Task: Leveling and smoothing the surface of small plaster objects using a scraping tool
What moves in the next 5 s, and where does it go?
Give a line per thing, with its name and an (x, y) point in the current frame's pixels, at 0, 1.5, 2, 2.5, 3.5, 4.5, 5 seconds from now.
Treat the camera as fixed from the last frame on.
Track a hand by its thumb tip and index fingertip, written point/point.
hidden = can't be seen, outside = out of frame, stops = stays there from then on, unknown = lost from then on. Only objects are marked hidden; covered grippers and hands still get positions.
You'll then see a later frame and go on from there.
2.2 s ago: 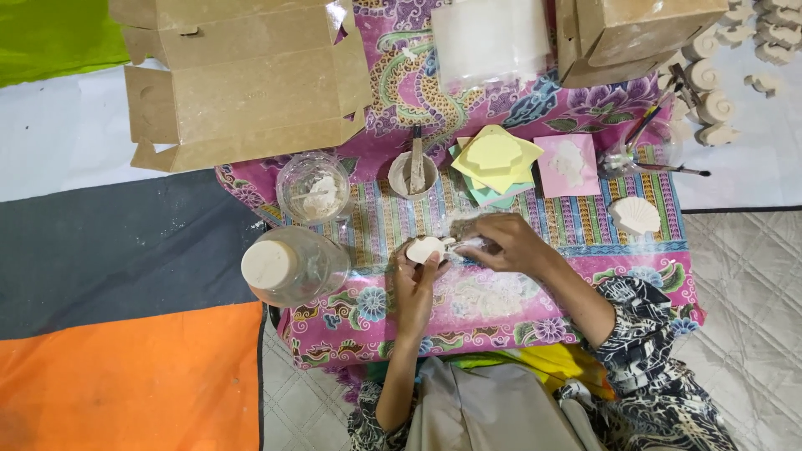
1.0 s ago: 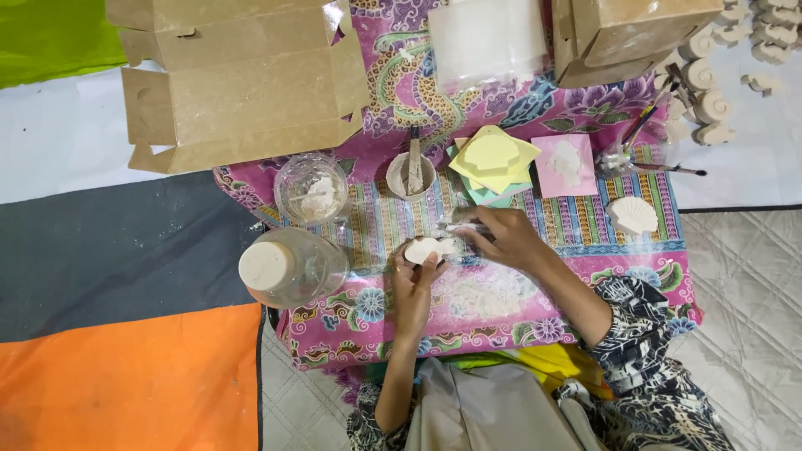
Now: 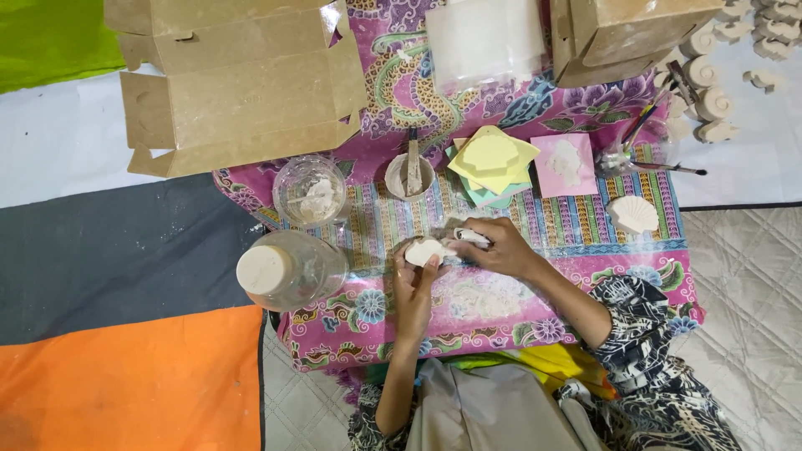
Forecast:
white-handled scraping knife: (471, 237) (481, 234) (482, 246) (489, 246) (465, 246) (465, 247) (466, 240)
left hand: (434, 259)/(418, 242) (435, 259)/(431, 247) (431, 260)/(412, 241) (425, 259)/(404, 237) (461, 272)/(416, 236) (463, 274)/(419, 234) (467, 276)/(424, 235)
right hand: (453, 246)/(461, 247) (457, 249)/(464, 234) (466, 246)/(449, 228) (456, 254)/(456, 242) (460, 251)/(459, 247) (454, 257)/(464, 248) (458, 249)/(469, 242)

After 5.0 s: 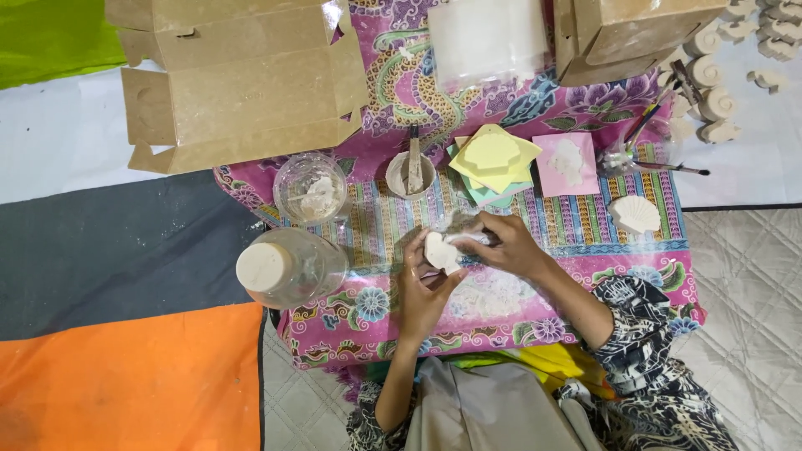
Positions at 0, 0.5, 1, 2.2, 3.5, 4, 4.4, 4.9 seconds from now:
white-handled scraping knife: (466, 238) (465, 254) (463, 238) (480, 224) (482, 226) (483, 234) (481, 223) (477, 225)
left hand: (466, 275)/(424, 233) (467, 274)/(423, 233) (463, 274)/(419, 235) (467, 279)/(419, 236) (468, 287)/(443, 241) (466, 280)/(427, 237) (467, 280)/(423, 233) (465, 275)/(421, 231)
right hand: (457, 248)/(469, 241) (453, 259)/(466, 250) (459, 246)/(464, 237) (460, 230)/(458, 219) (458, 246)/(471, 236) (459, 240)/(472, 245) (462, 235)/(466, 226) (462, 227)/(470, 232)

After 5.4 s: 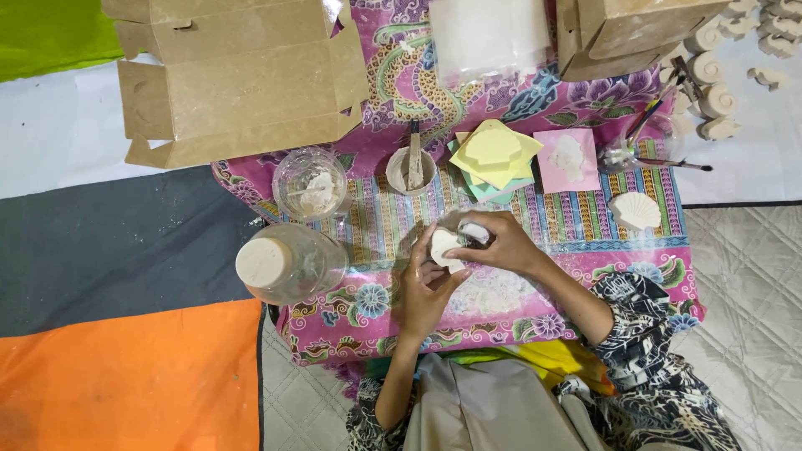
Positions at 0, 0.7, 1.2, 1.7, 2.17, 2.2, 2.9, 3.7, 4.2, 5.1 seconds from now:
white-handled scraping knife: (474, 232) (493, 223) (489, 247) (462, 230) (465, 244) (465, 249) (463, 230) (461, 244) (453, 240) (453, 239)
left hand: (472, 274)/(431, 224) (471, 276)/(433, 227) (466, 271)/(421, 226) (460, 267)/(432, 239) stops
right hand: (444, 255)/(450, 227) (464, 226)/(476, 239) (460, 249)/(449, 234) (464, 234)/(462, 229) (452, 252)/(463, 246) (451, 255)/(463, 247) (470, 222)/(472, 225) (451, 249)/(451, 243) stops

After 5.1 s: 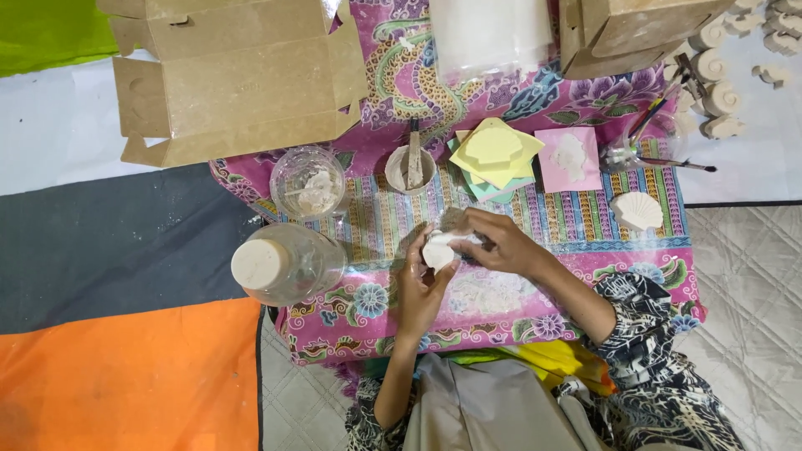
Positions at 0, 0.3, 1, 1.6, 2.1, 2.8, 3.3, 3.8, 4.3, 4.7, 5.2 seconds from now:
white-handled scraping knife: (454, 238) (455, 241) (459, 246) (460, 249) (461, 231) (463, 238) (459, 247) (462, 253) (461, 238) (464, 229) (468, 217)
left hand: (456, 266)/(429, 229) (456, 264)/(428, 225) (456, 265)/(429, 226) (457, 266)/(430, 229) (456, 264)/(428, 228) (458, 266)/(430, 228) (456, 265)/(429, 227) (465, 272)/(427, 231) (466, 272)/(427, 232) (465, 273)/(428, 233) (473, 281)/(425, 234)
right hand: (453, 248)/(457, 243) (454, 249)/(456, 245) (452, 248)/(463, 244) (451, 250)/(465, 248) (457, 241)/(466, 237) (457, 244)/(463, 238) (455, 252)/(463, 247) (454, 255)/(462, 250) (457, 244)/(466, 242) (460, 237)/(461, 224) (454, 239)/(454, 212)

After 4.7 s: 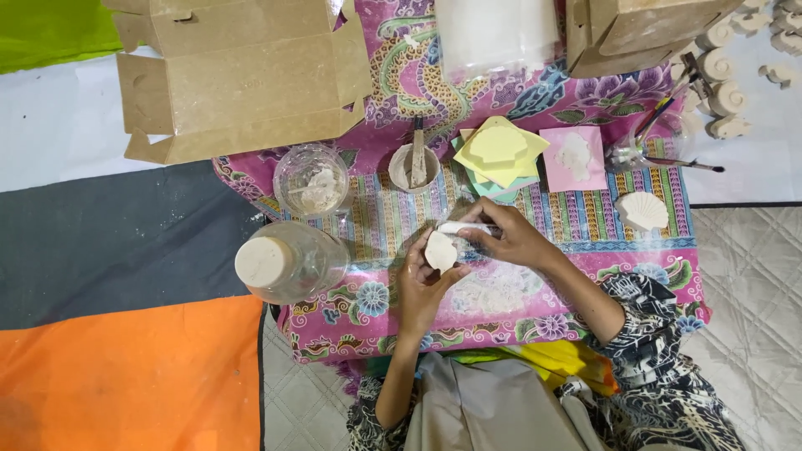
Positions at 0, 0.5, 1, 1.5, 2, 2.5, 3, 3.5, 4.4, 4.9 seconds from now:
white-handled scraping knife: (466, 228) (471, 215) (469, 225) (464, 230) (486, 225) (482, 228) (493, 217) (479, 249) (495, 227) (494, 230)
left hand: (468, 272)/(430, 231) (476, 280)/(428, 233) (476, 277)/(435, 232) (474, 275)/(436, 231) (453, 272)/(441, 237) (465, 281)/(449, 241) (441, 261)/(429, 233) (458, 270)/(415, 230) (451, 270)/(430, 231) (449, 270)/(432, 230)
right hand: (463, 236)/(464, 223) (457, 238)/(457, 210) (454, 246)/(455, 213) (450, 252)/(453, 218) (460, 248)/(466, 233) (461, 236)/(463, 219) (468, 225)/(469, 217) (458, 252)/(441, 223) (460, 228)/(464, 229) (467, 226)/(473, 238)

